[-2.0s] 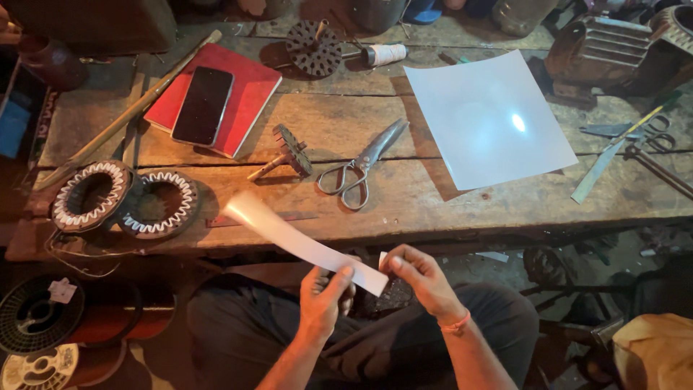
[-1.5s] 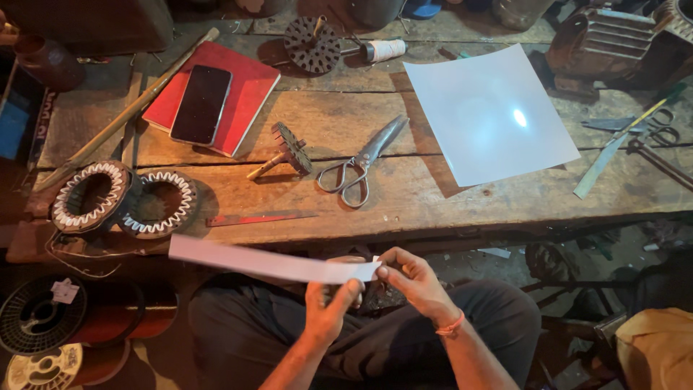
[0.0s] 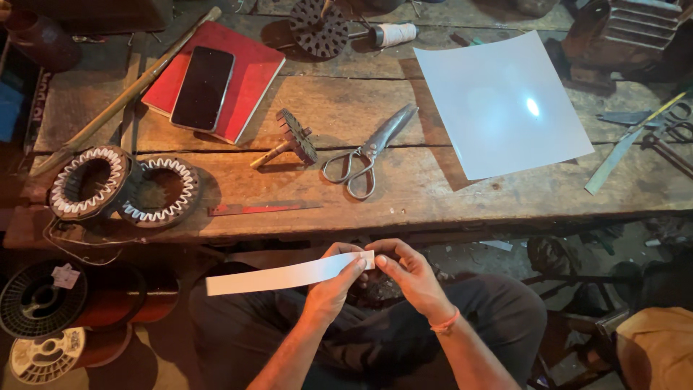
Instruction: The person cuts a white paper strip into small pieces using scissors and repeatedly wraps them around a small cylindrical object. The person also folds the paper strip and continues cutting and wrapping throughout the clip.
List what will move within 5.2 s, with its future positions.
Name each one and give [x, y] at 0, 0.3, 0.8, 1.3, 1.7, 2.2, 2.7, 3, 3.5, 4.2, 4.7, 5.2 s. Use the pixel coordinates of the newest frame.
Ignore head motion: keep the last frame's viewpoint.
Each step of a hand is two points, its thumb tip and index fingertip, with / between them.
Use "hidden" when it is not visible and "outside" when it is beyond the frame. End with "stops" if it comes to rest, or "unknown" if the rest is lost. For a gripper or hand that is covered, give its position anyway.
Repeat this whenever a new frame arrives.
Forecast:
long white paper strip: [292, 275] [276, 278] [292, 277] [301, 277] [288, 274] [277, 282] [316, 333] [362, 334] [371, 332] [304, 256] [272, 272] [291, 263]
left hand: [361, 261]/[360, 255] [361, 261]/[362, 256] [362, 262]/[366, 258] [362, 265]/[365, 260] [362, 265]/[366, 259] [364, 264]/[365, 257] [368, 268]/[365, 261] [370, 267]/[368, 259] [373, 272]/[374, 255] [360, 261]/[363, 253] stops
right hand: [379, 259]/[370, 249] [380, 261]/[372, 249] [378, 263]/[372, 250] [381, 266]/[376, 252] [379, 266]/[376, 251] [380, 260]/[375, 251] [376, 265]/[377, 261] [378, 265]/[378, 262] [381, 262]/[378, 264] [381, 256]/[381, 254] [380, 258]/[372, 257] [379, 259]/[373, 261]

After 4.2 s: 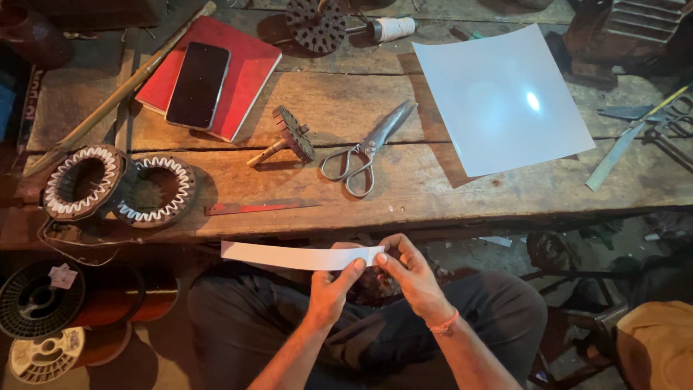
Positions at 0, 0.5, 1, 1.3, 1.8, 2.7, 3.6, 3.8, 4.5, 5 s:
long white paper strip: [303, 258] [271, 274] [289, 266] [279, 269] [291, 268] [334, 210] [343, 196] [342, 193] stops
large metal scissors: [366, 148] [366, 148] [366, 148] [366, 148] [366, 148] [366, 148] [359, 301] [368, 310] [389, 268] [387, 264]
small white paper piece: [375, 255] [366, 258] [366, 260] [367, 259] [368, 258] [400, 234] [411, 231] stops
left hand: [360, 263]/[363, 255] [358, 258]/[355, 254] [359, 261]/[357, 257] [361, 260]/[357, 256] [362, 259]/[358, 255] [355, 216]/[347, 214] [368, 347]/[363, 297] [358, 344]/[357, 305] [379, 306]/[373, 245] [377, 304]/[372, 243]
right hand: [380, 258]/[380, 256] [380, 259]/[371, 258] [379, 260]/[373, 263] [379, 260]/[373, 264] [382, 260]/[375, 265] [405, 240]/[407, 244] [415, 235]/[419, 242] [417, 236]/[422, 244] [415, 236]/[420, 242] [411, 234]/[414, 238]

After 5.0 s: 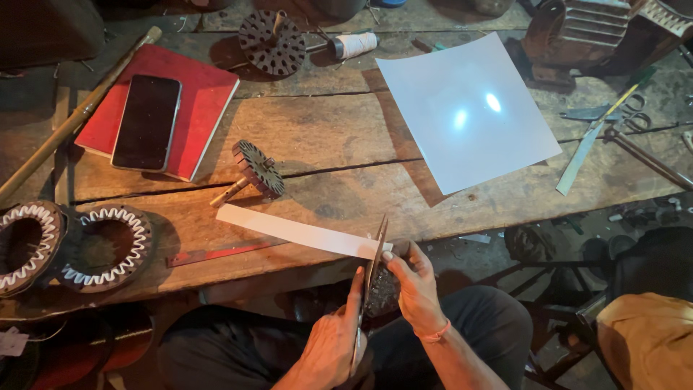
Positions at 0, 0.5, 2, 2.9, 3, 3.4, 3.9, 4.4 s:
large metal scissors: [366, 290] [361, 282] [308, 256] [301, 257] [300, 258] [299, 265] [242, 204] [339, 305]
small white paper piece: [387, 250] [386, 244] [346, 287] hidden hidden hidden hidden [241, 231]
small white paper piece: hidden hidden [346, 290] [346, 284] [348, 283] [342, 287] [355, 270] [369, 263]
left hand: [359, 334]/[349, 269] [357, 326]/[353, 269] [339, 296]/[305, 248] [331, 293]/[298, 246] [329, 295]/[297, 246] [320, 292]/[292, 248] [236, 236]/[216, 198] [356, 344]/[328, 289]
right hand: [388, 255]/[391, 259] [390, 251]/[393, 259] [360, 283]/[351, 283] [352, 281]/[350, 281] [354, 279]/[352, 281] [352, 282]/[349, 280] [358, 276]/[357, 270] [369, 272]/[376, 251]

